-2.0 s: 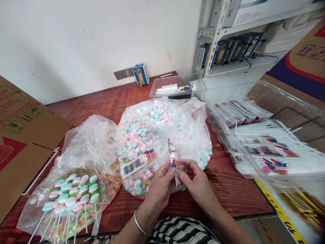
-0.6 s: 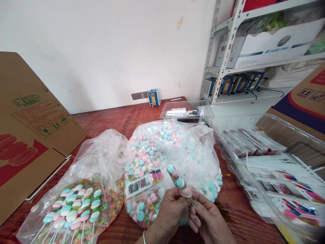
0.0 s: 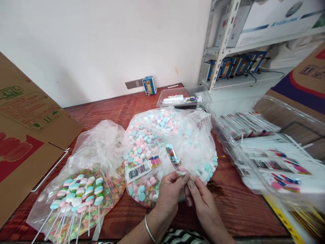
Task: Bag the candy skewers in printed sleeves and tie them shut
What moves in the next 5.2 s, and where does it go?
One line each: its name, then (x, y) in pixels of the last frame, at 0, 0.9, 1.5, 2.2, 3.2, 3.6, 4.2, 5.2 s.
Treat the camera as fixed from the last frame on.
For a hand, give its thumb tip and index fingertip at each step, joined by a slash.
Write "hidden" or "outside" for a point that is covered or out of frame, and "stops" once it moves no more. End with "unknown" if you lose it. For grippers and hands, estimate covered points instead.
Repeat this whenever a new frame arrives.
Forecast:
candy skewer in printed sleeve: (175, 161) (175, 175) (192, 184) (200, 175) (196, 166) (186, 162) (194, 176) (181, 192)
gold twist tie: hidden hidden (228, 196) (189, 185) (185, 180) (182, 179) (201, 181) hidden
left hand: (189, 176)/(191, 180) (184, 190)/(183, 188) (181, 188)/(183, 192) (181, 185)/(185, 180) (182, 182)/(186, 179) (184, 178)/(186, 181) (180, 201)/(191, 203) (158, 208)/(184, 200)
right hand: (188, 183)/(186, 191) (225, 209)/(220, 206) (238, 210)/(235, 214) (189, 187)/(188, 192) (188, 183)/(188, 190) (187, 181)/(184, 181) (200, 187)/(200, 191) (184, 193)/(187, 198)

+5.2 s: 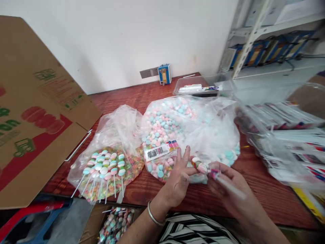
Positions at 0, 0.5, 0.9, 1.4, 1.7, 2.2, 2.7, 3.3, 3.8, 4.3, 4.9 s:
candy skewer in printed sleeve: (204, 168) (81, 213) hidden hidden hidden hidden hidden hidden hidden hidden hidden
clear printed sleeve: (161, 150) (156, 153) (158, 150) (162, 149) (182, 152) (177, 160) (173, 156) (175, 158) (176, 160) (176, 157) (169, 157)
left hand: (187, 175)/(208, 175) (105, 200)/(101, 202) unknown
right hand: (208, 169)/(210, 174) (163, 152)/(164, 152) (166, 142)/(166, 143) (175, 146)/(172, 152) (193, 150)/(191, 148) (189, 153)/(198, 167) (195, 160)/(189, 158) (190, 159)/(186, 161) (190, 159)/(187, 163) (185, 161)/(185, 154) (179, 166)/(179, 156)

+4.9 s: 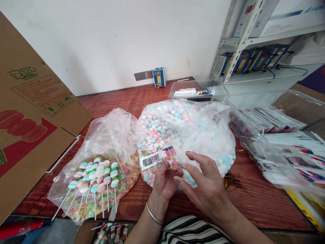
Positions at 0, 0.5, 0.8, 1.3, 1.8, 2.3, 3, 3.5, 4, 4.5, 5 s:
clear printed sleeve: (167, 165) (145, 177) outside (76, 217) (140, 164) (151, 165) (163, 163) (162, 161) (164, 157) stops
pink and white candy skewer: (100, 169) (100, 169) (100, 169) (109, 164) (175, 168) (188, 170) (188, 176) (183, 173) (179, 172) (176, 169) (178, 167)
left hand: (167, 160)/(169, 159) (139, 172)/(142, 175) outside (70, 211)/(75, 210) (139, 159)/(139, 158) (154, 159)/(153, 161) (167, 156)/(165, 157) (165, 151)/(165, 155) (166, 149)/(169, 152) (166, 150)/(173, 153) (167, 149)/(172, 152)
right hand: (180, 176)/(179, 166) (175, 171)/(171, 163) (109, 190)/(115, 198) (121, 172)/(124, 179) (195, 179)/(192, 182) (214, 184)/(208, 182) (210, 189)/(207, 202) (202, 193)/(202, 202) (198, 189)/(199, 203) (194, 191)/(192, 195) (199, 188)/(195, 183)

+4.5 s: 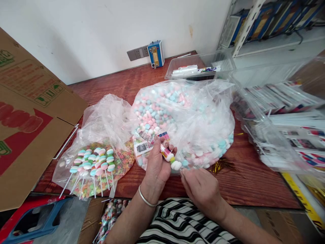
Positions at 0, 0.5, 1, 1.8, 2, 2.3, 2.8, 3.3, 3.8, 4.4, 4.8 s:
clear printed sleeve: (156, 146) (156, 144) (159, 145) (158, 140) (158, 139) (165, 136) (164, 139) (169, 139) (167, 142) (165, 142) (169, 141)
pink and white candy skewer: (167, 155) (169, 153) (170, 152) (168, 146) (169, 146) (171, 143) (170, 147) (173, 143) (170, 145) (167, 144) (170, 143)
left hand: (157, 136)/(164, 140) (158, 135)/(164, 138) (160, 136)/(167, 131) (155, 131)/(166, 136) (157, 132)/(169, 139) (163, 133)/(175, 137) (160, 124)/(167, 125) (168, 128)/(174, 128) (161, 124)/(166, 125) (158, 124)/(162, 125) (158, 122)/(163, 121)
right hand: (183, 175)/(182, 178) (189, 173)/(185, 168) (187, 165)/(185, 170) (187, 169)/(185, 166) (190, 164)/(187, 172) (188, 161)/(185, 169) (190, 167)/(187, 168) (189, 162)/(187, 167) (188, 162)/(187, 168) (186, 166)/(182, 168) (188, 163)/(187, 172)

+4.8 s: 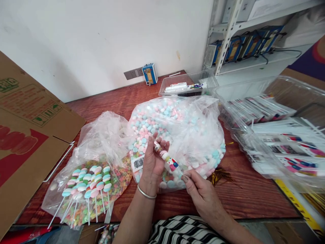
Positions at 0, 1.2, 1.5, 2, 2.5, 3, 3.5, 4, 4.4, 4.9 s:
clear printed sleeve: (165, 155) (166, 154) (168, 152) (178, 139) (177, 144) (173, 150) (174, 152) (177, 154) (175, 151) (174, 152)
pink and white candy skewer: (166, 157) (166, 156) (168, 153) (178, 139) (177, 144) (173, 150) (174, 152) (177, 154) (175, 151) (174, 152)
left hand: (154, 137)/(158, 136) (168, 142)/(169, 143) (171, 145)/(174, 145) (185, 157)/(180, 155) (190, 165)/(190, 170) (167, 143)/(173, 138) (170, 143)/(174, 141) (173, 146)/(178, 144) (174, 146)/(178, 147) (175, 148)/(177, 142)
right hand: (184, 177)/(184, 186) (178, 173)/(180, 182) (182, 172)/(183, 180) (188, 167)/(187, 173) (193, 165)/(190, 172) (187, 172)/(184, 177) (186, 178)/(181, 163) (185, 175)/(178, 163) (184, 175)/(177, 165) (187, 170)/(186, 162)

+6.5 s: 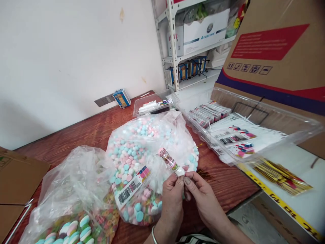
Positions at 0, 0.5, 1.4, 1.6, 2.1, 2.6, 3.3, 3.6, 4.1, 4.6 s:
clear printed sleeve: (170, 161) (178, 180) (161, 180) (177, 176) (167, 173) (173, 168) (193, 164) (185, 161) (190, 161) (184, 157)
pink and white candy skewer: (171, 163) (179, 182) (162, 182) (177, 178) (167, 173) (173, 168) (193, 164) (185, 161) (190, 162) (184, 158)
gold twist tie: hidden hidden (192, 190) (191, 191) (184, 198) (183, 191) (181, 175) stops
left hand: (186, 174)/(188, 169) (193, 203)/(193, 199) (174, 202)/(175, 200) (183, 200)/(184, 201) (176, 191)/(177, 189) (173, 185)/(177, 188) (178, 181)/(183, 177) (181, 177)/(181, 178) (180, 180)/(183, 179) (181, 178)/(185, 176)
right hand: (186, 179)/(184, 181) (196, 205)/(194, 215) (196, 181)/(195, 183) (197, 197)/(193, 197) (195, 199)/(192, 200) (193, 199)/(193, 205) (185, 181)/(186, 187) (184, 181)/(184, 184) (186, 181)/(187, 187) (185, 181)/(182, 183)

